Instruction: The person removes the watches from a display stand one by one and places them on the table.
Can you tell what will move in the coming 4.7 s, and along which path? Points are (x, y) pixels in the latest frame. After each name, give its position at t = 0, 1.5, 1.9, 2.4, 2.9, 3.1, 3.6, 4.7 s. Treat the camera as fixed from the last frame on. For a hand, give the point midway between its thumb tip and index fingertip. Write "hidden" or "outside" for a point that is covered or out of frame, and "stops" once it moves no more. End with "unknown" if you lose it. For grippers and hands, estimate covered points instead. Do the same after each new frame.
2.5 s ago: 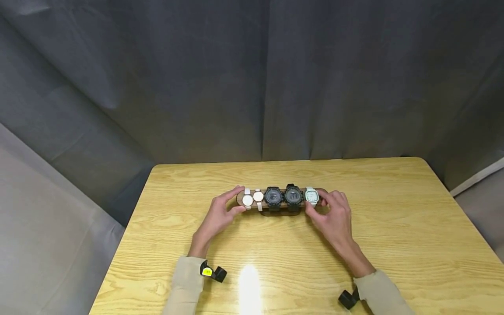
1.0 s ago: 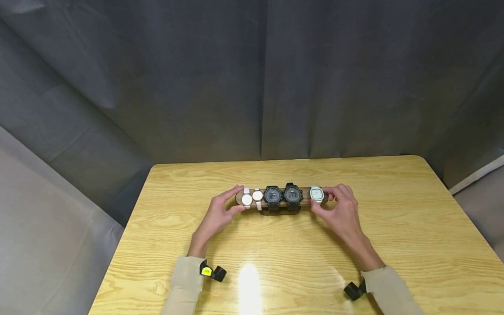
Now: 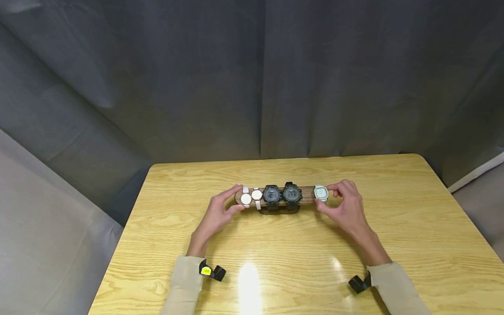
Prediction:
pale mint digital watch: (321, 193) (341, 193) (341, 194) (341, 195) (342, 196) (343, 196) (344, 197) (362, 195)
right hand: (328, 195) (346, 194) (347, 194) (349, 195) (351, 196) (351, 198) (348, 195) (327, 190)

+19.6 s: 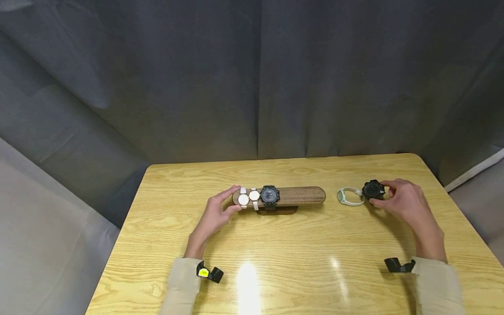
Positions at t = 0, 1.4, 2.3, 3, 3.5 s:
right hand: (379, 193) (382, 194) (365, 189) (339, 192) (325, 195)

